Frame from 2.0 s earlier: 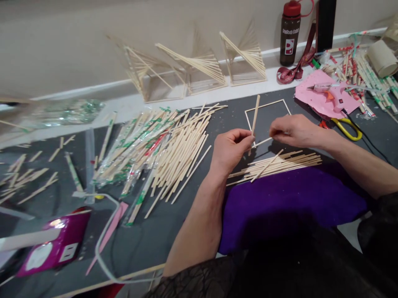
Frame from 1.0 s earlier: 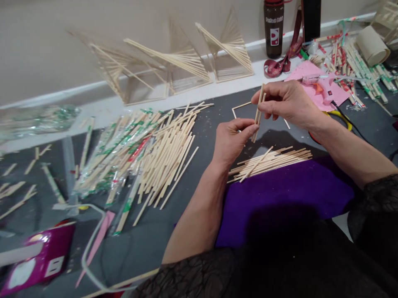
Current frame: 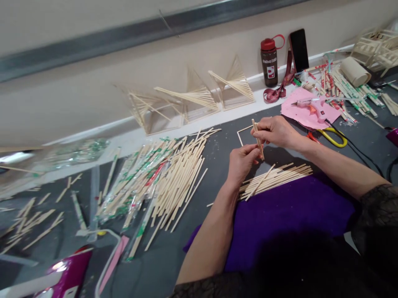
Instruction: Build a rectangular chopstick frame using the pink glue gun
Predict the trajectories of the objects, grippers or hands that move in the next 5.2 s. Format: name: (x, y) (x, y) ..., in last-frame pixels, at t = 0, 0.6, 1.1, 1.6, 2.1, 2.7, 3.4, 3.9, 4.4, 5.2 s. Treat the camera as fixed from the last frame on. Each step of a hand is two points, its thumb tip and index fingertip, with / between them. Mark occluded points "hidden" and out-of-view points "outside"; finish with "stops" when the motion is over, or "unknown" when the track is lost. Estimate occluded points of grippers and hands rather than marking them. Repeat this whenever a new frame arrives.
wooden chopstick: (257, 139) (267, 173) (265, 170) (253, 161) (253, 161) (254, 161) (254, 160) (254, 160) (254, 163) hidden
wooden chopstick: (259, 141) (268, 125) (293, 116) (286, 125) (284, 129) (282, 129) (280, 130) (281, 129) stops
left hand: (261, 151)/(265, 148) (263, 187)/(267, 183) (261, 174)/(266, 175) (256, 171)/(257, 163) (249, 168)/(249, 163) (250, 169)/(249, 164) (249, 168)/(249, 164) (244, 167)/(244, 164) (240, 171)/(241, 171) (251, 178)/(254, 184)
right hand: (254, 134)/(257, 142) (272, 117)/(272, 119) (291, 115)/(286, 115) (292, 127)/(292, 127) (290, 130)/(290, 131) (288, 126)/(289, 131) (285, 131)/(283, 133) (287, 132)/(284, 132) (288, 132)/(287, 132) (290, 135)/(291, 132)

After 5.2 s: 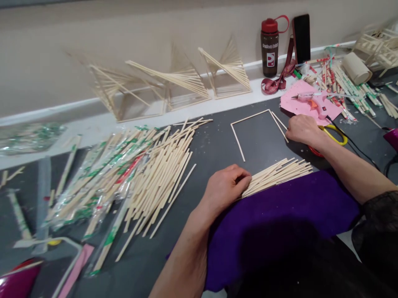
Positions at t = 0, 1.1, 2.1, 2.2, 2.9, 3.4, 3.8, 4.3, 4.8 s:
wooden chopstick: hidden (220, 150) (232, 144) (232, 144) (234, 144) (236, 142) (232, 143) (226, 148) (226, 144)
wooden chopstick: (283, 125) (255, 170) (254, 172) (254, 172) (254, 172) (254, 172) (254, 171) (257, 171) (263, 129)
left hand: (247, 176)/(250, 182) (228, 154)/(225, 153) (233, 142)/(232, 138) (233, 141)/(232, 139) (236, 140)/(234, 138) (235, 140)/(235, 137) (231, 144)/(229, 139) (224, 149)/(225, 150) (229, 149)/(228, 145)
right hand: (290, 130)/(290, 128) (253, 165)/(253, 165) (259, 169)/(258, 170) (259, 168)/(258, 170) (258, 168)/(257, 170) (258, 167)/(257, 170) (257, 167)/(257, 170) (262, 166)/(261, 169) (261, 133)/(257, 129)

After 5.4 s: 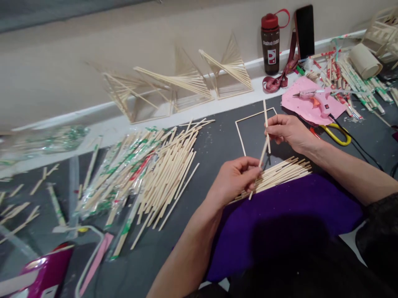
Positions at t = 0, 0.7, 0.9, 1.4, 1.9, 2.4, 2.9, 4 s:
wooden chopstick: (259, 168) (256, 133) (256, 134) (255, 132) (250, 130) (251, 128) (247, 127) (259, 135)
wooden chopstick: (267, 127) (260, 136) (259, 136) (258, 134) (260, 137) hidden hidden hidden
left hand: (264, 171)/(263, 169) (259, 138)/(260, 136) (259, 138)/(261, 136) (258, 137)/(260, 135) (254, 134)/(255, 134) (253, 134)/(254, 133) (250, 132)/(252, 130) (263, 140)/(264, 140)
right hand: (265, 131)/(267, 128) (261, 141)/(261, 142) (260, 142)/(259, 143) (259, 141)/(257, 143) (261, 144)/(262, 146) (275, 167)/(276, 173) (276, 166)/(275, 167) (264, 140)/(264, 142)

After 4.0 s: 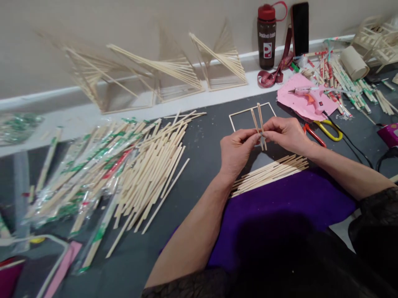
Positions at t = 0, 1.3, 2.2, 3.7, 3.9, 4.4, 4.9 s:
wooden chopstick: (257, 129) (266, 151) hidden hidden hidden hidden hidden
wooden chopstick: (262, 127) (270, 117) (263, 133) (229, 141) stops
left hand: (261, 135)/(262, 135) (265, 153)/(270, 152) (259, 141)/(258, 135) (229, 137)/(229, 130) (229, 136)/(229, 129) stops
right hand: (262, 134)/(261, 136) (269, 128)/(271, 125) (263, 140)/(263, 139) (261, 159)/(259, 162) stops

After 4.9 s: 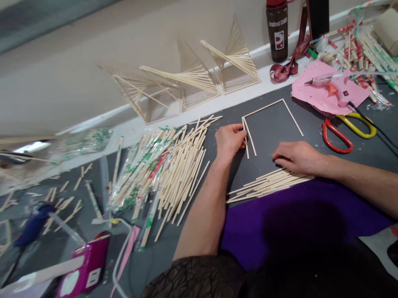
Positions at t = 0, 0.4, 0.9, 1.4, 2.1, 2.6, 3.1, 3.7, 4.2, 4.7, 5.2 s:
wooden chopstick: (246, 138) (247, 138) (248, 137) (247, 137) (233, 137) (276, 139) (293, 96) (293, 112) (284, 114) (280, 115) (270, 106)
three-sided chopstick frame: (268, 116) (268, 116) (268, 116) (268, 116) (268, 116) (268, 116) (268, 116) (273, 116) (266, 115) (262, 114) (260, 114)
left hand: (244, 134)/(245, 126) (245, 134)/(244, 125) (250, 135)/(245, 127) (246, 136)/(245, 137) (229, 141)/(231, 141) (266, 143)/(266, 143) (247, 128)/(248, 134) (256, 132)/(252, 134) (247, 132)/(245, 135) (242, 131)/(241, 134) (248, 121)/(248, 123)
right hand: (276, 161)/(274, 163) (277, 160)/(274, 162) (277, 160)/(274, 162) (277, 160)/(274, 163) (276, 169)/(278, 170) (285, 141)/(277, 139) (308, 107)/(307, 109) (301, 117)/(305, 116) (292, 118)/(295, 117) (287, 119)/(291, 118) (282, 110)/(284, 117)

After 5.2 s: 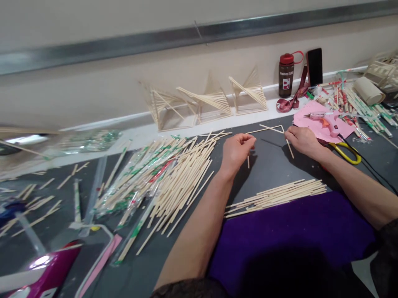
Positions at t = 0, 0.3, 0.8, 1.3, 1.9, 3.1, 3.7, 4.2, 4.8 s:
wooden chopstick: (275, 130) (257, 142) (252, 142) (261, 135) (267, 146) (269, 144) (261, 158) (258, 160) (258, 162)
pink glue gun: (326, 119) (326, 119) (326, 119) (326, 119) (326, 119) (351, 86) (290, 129) (293, 128) (292, 117)
left hand: (256, 140)/(256, 141) (267, 138)/(266, 139) (253, 137)/(254, 139) (268, 148)/(269, 148) (263, 149)/(265, 149) (267, 149)/(268, 148) (266, 157)/(264, 155) (263, 160)/(261, 159) (263, 161)/(262, 156)
right hand: (285, 134)/(286, 140) (273, 143)/(277, 153) (279, 132)/(279, 137) (281, 138)/(279, 141) (291, 131)/(289, 135) (342, 102)/(341, 102) (300, 149)/(294, 144) (298, 145)/(295, 144) (288, 131)/(290, 135)

